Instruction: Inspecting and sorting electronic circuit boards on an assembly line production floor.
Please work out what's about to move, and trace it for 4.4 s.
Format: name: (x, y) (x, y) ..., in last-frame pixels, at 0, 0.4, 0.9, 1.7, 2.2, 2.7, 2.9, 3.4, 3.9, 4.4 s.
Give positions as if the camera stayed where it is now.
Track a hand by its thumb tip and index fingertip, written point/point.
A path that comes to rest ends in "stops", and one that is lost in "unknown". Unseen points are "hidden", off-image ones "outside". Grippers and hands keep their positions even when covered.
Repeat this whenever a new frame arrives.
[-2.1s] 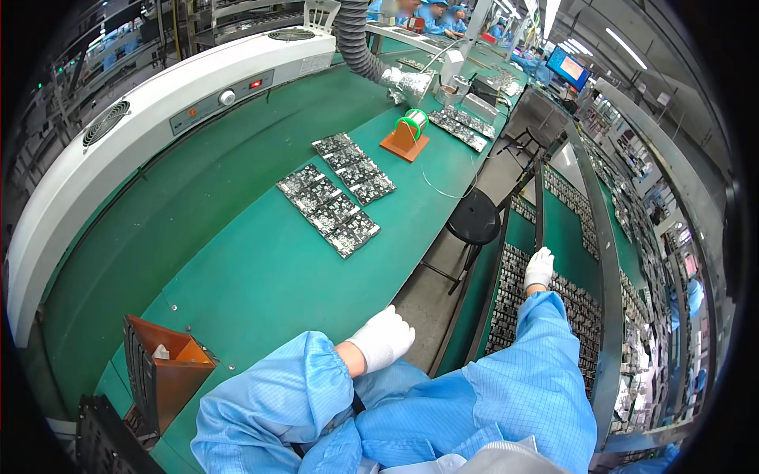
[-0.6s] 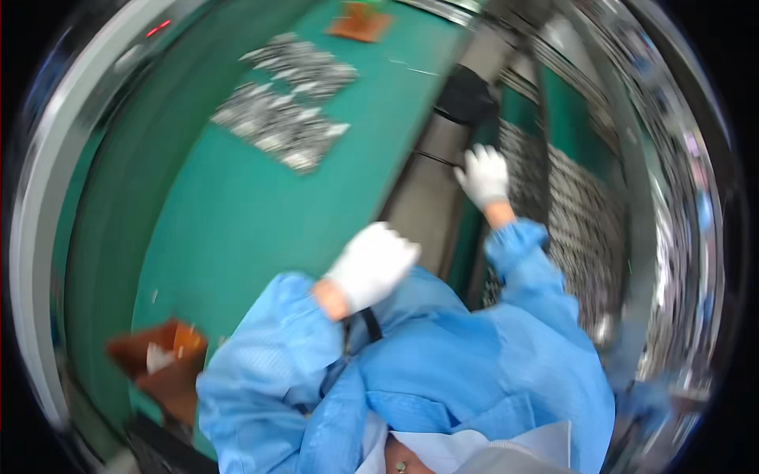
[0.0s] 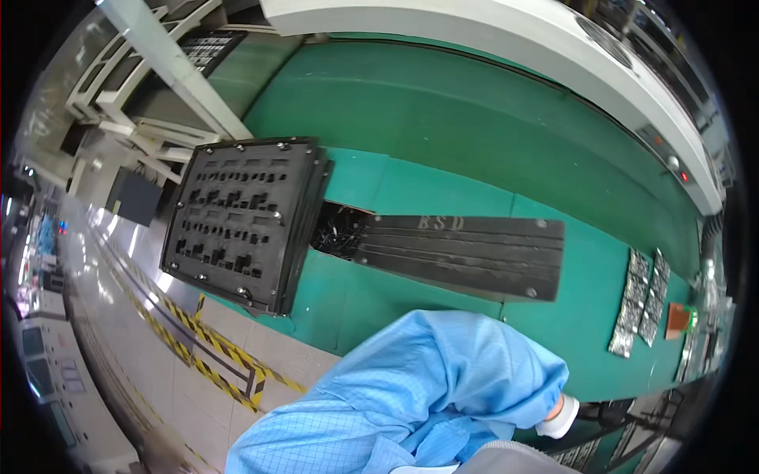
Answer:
left hand: (545, 426)/(545, 424) (547, 426)/(552, 422) (539, 416)/(541, 409) (551, 423)/(557, 415) (551, 424)/(554, 417) (543, 417)/(550, 412) (547, 418)/(554, 412) (538, 420)/(547, 416) stops
right hand: (521, 383)/(530, 373) (508, 342)/(516, 330) (480, 458)/(491, 462) outside (549, 430)/(546, 439) (596, 349)/(599, 363) (601, 344)/(608, 357) (604, 331)/(610, 343) (608, 336)/(610, 347) (610, 338)/(610, 349)

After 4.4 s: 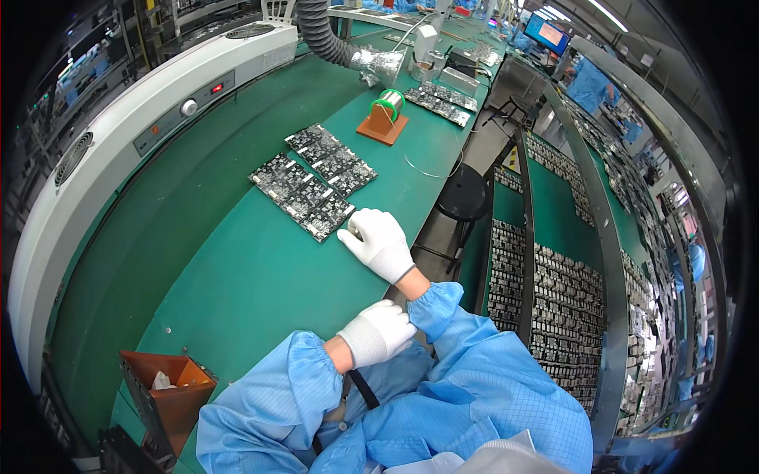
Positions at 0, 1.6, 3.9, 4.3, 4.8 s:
left hand: (408, 343)/(408, 331) (409, 343)/(406, 334) (75, 353)/(85, 353) (86, 263)/(94, 260) (55, 376)/(57, 370)
right hand: (341, 235)/(357, 236) (342, 234)/(356, 235) (190, 353)/(198, 347) (185, 359)/(195, 355) (184, 360)/(193, 355)

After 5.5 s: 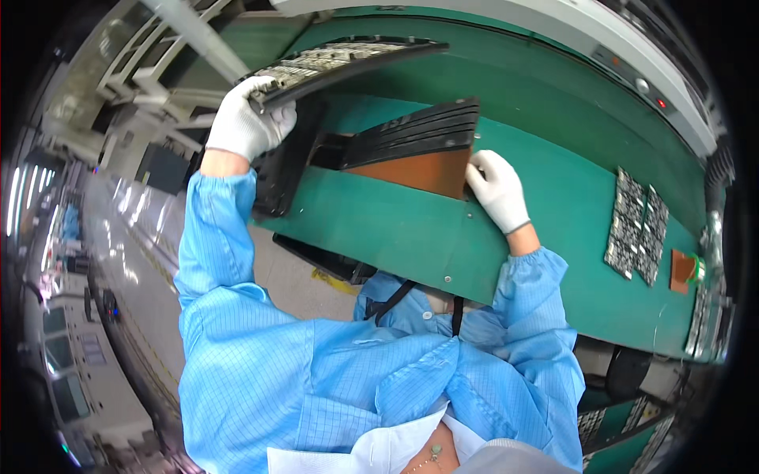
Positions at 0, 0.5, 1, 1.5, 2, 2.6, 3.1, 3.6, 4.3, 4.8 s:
black board carrier tray: (338, 66) (210, 156) (237, 139) (248, 142) (256, 135) stops
black circuit board panel: (332, 58) (204, 153) (233, 138) (245, 140) (251, 132) stops
left hand: (260, 80)/(265, 82) (175, 200)/(177, 190) (213, 172)/(214, 162) (230, 180)/(245, 191) (232, 185)/(244, 198) (278, 201)/(250, 177) (224, 190)/(214, 178) (194, 185)/(190, 181) (193, 168)/(189, 157) (207, 140)/(201, 137)
right hand: (465, 166)/(471, 170) (469, 164)/(476, 165) (471, 166)/(476, 162) (470, 168)/(472, 161) (477, 168)/(477, 158) (476, 168)/(477, 157) (477, 170)/(479, 157) (478, 171)/(479, 158) (469, 173)/(473, 162) (458, 167)/(463, 171)

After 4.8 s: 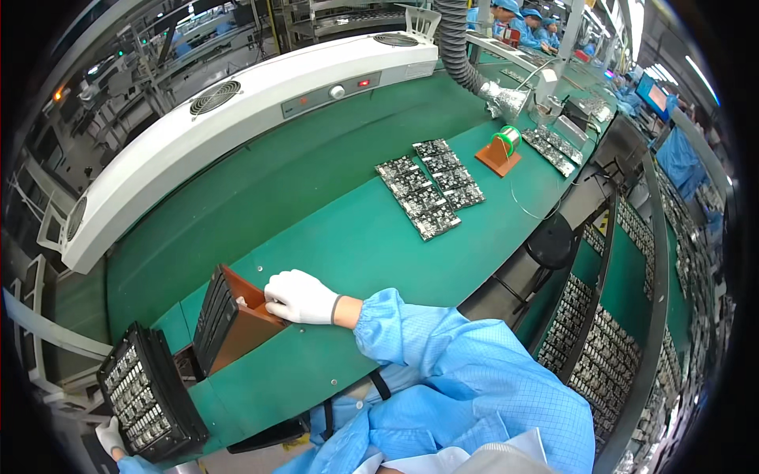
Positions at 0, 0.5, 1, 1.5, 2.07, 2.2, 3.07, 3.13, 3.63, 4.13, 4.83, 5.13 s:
left hand: (114, 420)/(108, 420) (102, 393)/(99, 384) (100, 373)/(93, 372) (97, 375)/(90, 376) (103, 373)/(99, 361) (99, 362)/(96, 352) (108, 352)/(106, 344) (108, 353)/(106, 346) (103, 344)/(105, 342) (98, 359)/(101, 357) (113, 348)/(104, 334) (122, 329)/(116, 327)
right hand: (270, 307)/(278, 304) (279, 299)/(282, 291) (278, 293)/(274, 283) (277, 295)/(274, 285) (258, 312)/(264, 309) (264, 306)/(272, 305) (261, 308)/(270, 307) (261, 310)/(269, 308) (259, 310)/(266, 309) (253, 312)/(260, 310) (270, 294)/(270, 288) (275, 292)/(272, 284)

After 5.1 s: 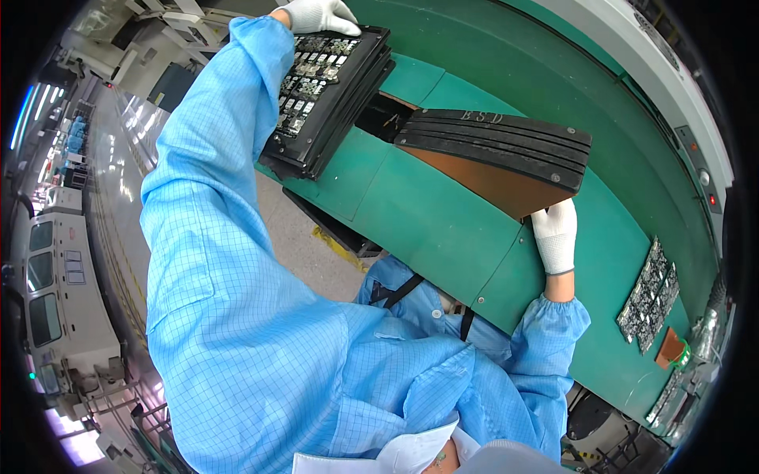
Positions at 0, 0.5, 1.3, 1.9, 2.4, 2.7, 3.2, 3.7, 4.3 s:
black circuit board panel: (307, 82) (307, 82) (307, 82) (299, 79) (299, 74) (288, 67) (282, 54) (365, 48) (491, 66)
left hand: (363, 31)/(353, 24) (332, 65)/(320, 47) (271, 88)/(265, 77) (283, 118)/(276, 106) (276, 111)/(268, 97) (263, 96)/(251, 81) (248, 89)/(250, 71) (196, 208)/(210, 161) (453, 262)/(456, 252)
right hand: (534, 196)/(538, 187) (532, 199)/(538, 189) (536, 195)/(540, 183) (536, 195)/(540, 181) (580, 188)/(576, 184) (399, 122)/(405, 107) (297, 84)/(305, 83) outside outside

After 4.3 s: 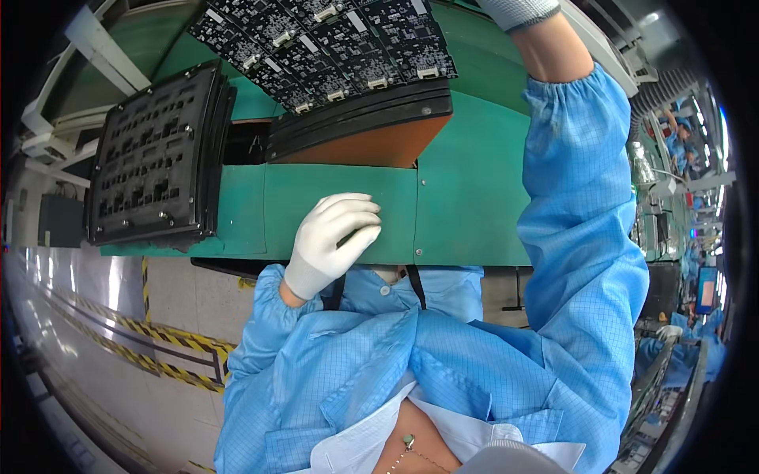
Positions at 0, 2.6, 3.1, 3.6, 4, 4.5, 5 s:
black circuit board panel: (326, 41) (317, 47) (311, 47) (346, 146) (238, 141) (516, 155) (514, 185)
left hand: (374, 232)/(372, 223) (255, 45)/(246, 29) (253, 23)/(253, 9) (275, 206)/(295, 162) (198, 235)/(160, 212) (489, 167)/(484, 144) (518, 180)/(526, 127)
right hand: outside (469, 122)/(454, 123) (465, 122)/(451, 124) (467, 125)/(454, 124) (506, 115)/(487, 111) (593, 168)/(593, 142) (566, 192)/(572, 182)

